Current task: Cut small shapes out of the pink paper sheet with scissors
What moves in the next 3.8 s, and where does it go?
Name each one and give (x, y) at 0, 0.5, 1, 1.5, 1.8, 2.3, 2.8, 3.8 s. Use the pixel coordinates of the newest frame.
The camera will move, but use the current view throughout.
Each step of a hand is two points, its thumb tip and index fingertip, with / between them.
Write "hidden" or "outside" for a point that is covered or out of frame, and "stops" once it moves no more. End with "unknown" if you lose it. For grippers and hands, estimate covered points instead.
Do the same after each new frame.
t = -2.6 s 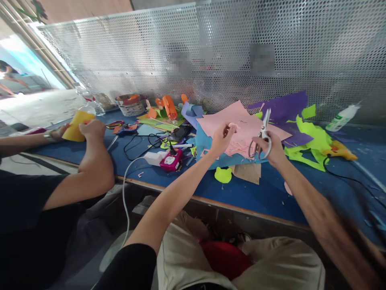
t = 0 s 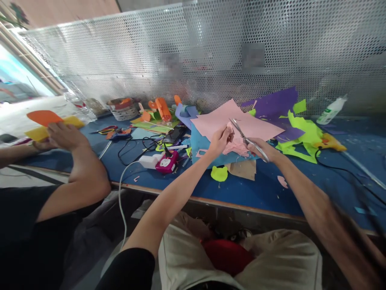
metal scissors: (246, 140) (242, 141) (239, 140) (239, 141) (238, 141) (237, 141) (237, 141) (255, 126)
small pink paper piece: (231, 131) (233, 133) (231, 133) (232, 131) (231, 130) (231, 131) (231, 131) (239, 140)
left hand: (230, 126)/(231, 136) (234, 127)/(233, 139) (232, 127)/(229, 139) (233, 127)/(231, 137) (233, 125)/(230, 137) (234, 125)/(229, 137) (232, 127)/(229, 137) (240, 136)/(235, 145)
right hand: (244, 147)/(249, 150) (240, 147)/(246, 154) (237, 147)/(240, 152) (237, 146)/(240, 153) (235, 145)/(237, 153) (234, 147)/(236, 154) (237, 147)/(234, 153) (240, 136)/(242, 137)

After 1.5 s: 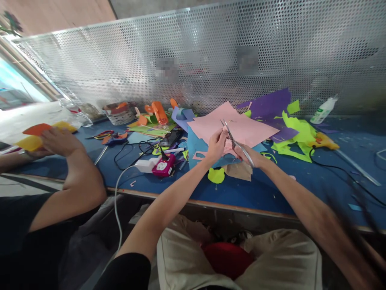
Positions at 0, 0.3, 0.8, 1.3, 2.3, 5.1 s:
metal scissors: (234, 143) (234, 142) (233, 143) (232, 143) (250, 128) (255, 139)
small pink paper piece: (227, 133) (226, 132) (226, 133) (226, 134) (235, 142) (236, 147)
left hand: (227, 129)/(227, 139) (228, 128)/(226, 139) (229, 127)/(224, 139) (227, 129)/(225, 139) (235, 138)/(230, 146) (233, 144)/(234, 145)
right hand: (233, 147)/(236, 155) (230, 147)/(233, 154) (230, 148)/(232, 155) (232, 148)/(230, 155) (235, 137)/(238, 138) unknown

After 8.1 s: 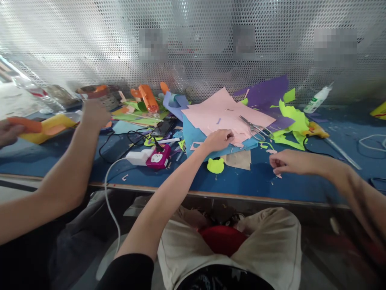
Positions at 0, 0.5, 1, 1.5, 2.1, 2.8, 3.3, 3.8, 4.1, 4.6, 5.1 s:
small pink paper piece: (237, 140) (237, 141) (236, 141) (237, 141) (237, 141) (245, 159) (241, 144) (238, 143) (235, 137) (241, 140) (241, 140)
rounded pink paper cutout: (278, 173) (273, 164) (273, 164) (272, 163) (275, 165) (285, 161) stops
left hand: (231, 138)/(232, 140) (230, 139)/(231, 141) (231, 138)/(232, 140) (231, 138)/(232, 140) (231, 139)/(232, 140) (243, 155)/(241, 158) (242, 152)/(241, 152) (238, 141)/(237, 142) (230, 126)/(227, 132) (238, 137)/(237, 140) (240, 138)/(239, 143)
right hand: (273, 172)/(278, 173) (271, 159)/(269, 163) (274, 166)/(273, 165) (272, 163)/(275, 168) (273, 166)/(275, 168) (281, 151)/(280, 150) (274, 156)/(279, 157) (238, 147)/(240, 150) (245, 141)/(243, 144) stops

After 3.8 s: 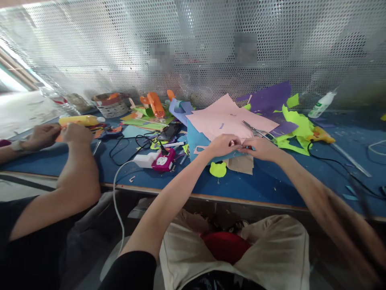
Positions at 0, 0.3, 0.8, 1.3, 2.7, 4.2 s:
metal scissors: (256, 132) (256, 132) (256, 132) (256, 132) (261, 131) (245, 138)
small pink paper piece: (241, 147) (238, 141) (243, 144) (244, 144) (235, 133) (236, 133)
left hand: (240, 146)/(240, 146) (233, 130)/(229, 136) (241, 141)/(240, 144) (243, 142)/(241, 147) (235, 128)/(235, 131) (236, 125)/(234, 132)
right hand: (241, 151)/(243, 154) (248, 145)/(246, 148) (246, 147)/(248, 149) (245, 147)/(247, 149) (264, 135)/(267, 133) (241, 146)/(249, 149)

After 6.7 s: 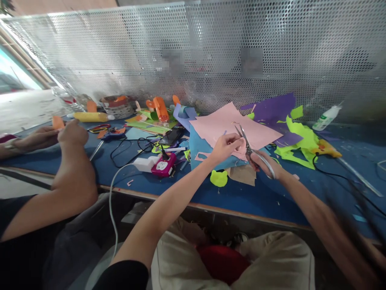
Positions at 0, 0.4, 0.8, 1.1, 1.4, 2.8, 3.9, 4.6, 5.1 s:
metal scissors: (249, 151) (248, 149) (262, 138) (273, 136) (269, 137) (277, 140) stops
small pink paper piece: (241, 145) (241, 144) (243, 144) (244, 150) (247, 150) (246, 145) (239, 143) (238, 141) (234, 134)
left hand: (246, 140)/(239, 148) (244, 138)/(238, 146) (244, 138)/(241, 145) (246, 141)/(246, 144) (250, 147)/(249, 149) (243, 156)/(245, 153) (237, 140)/(232, 146) (234, 137)/(233, 142) (232, 136)/(231, 137)
right hand: (248, 153)/(249, 163) (246, 152)/(250, 161) (260, 141)/(250, 149) (250, 146)/(255, 143) (248, 149)/(254, 143) (251, 150)/(256, 153) (273, 138)/(270, 138) (272, 148)/(274, 149) (273, 167)/(279, 165)

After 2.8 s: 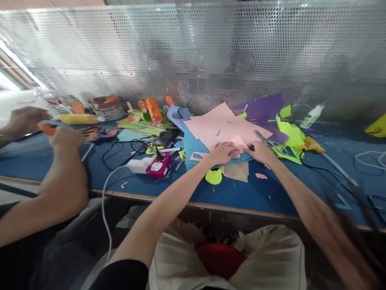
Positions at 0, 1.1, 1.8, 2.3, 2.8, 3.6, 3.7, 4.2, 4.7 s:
small pink paper piece: (239, 143) (232, 142) (231, 140) (227, 134) (228, 135) (232, 141) (234, 143) (242, 144) (242, 142)
left hand: (237, 154)/(239, 152) (230, 139)/(225, 145) (227, 137)/(226, 142) (226, 135)/(224, 136) (226, 137)/(226, 137) (231, 138)/(229, 143) (234, 139)/(231, 144) (241, 143)/(239, 143) (241, 144)/(242, 145)
right hand: (244, 148)/(248, 151) (264, 137)/(261, 137) (263, 146)/(265, 147) (265, 164)/(270, 162) (266, 164)/(267, 163) (257, 146)/(259, 145) (255, 144)/(257, 140) (246, 141)/(246, 142) (245, 142)/(245, 145)

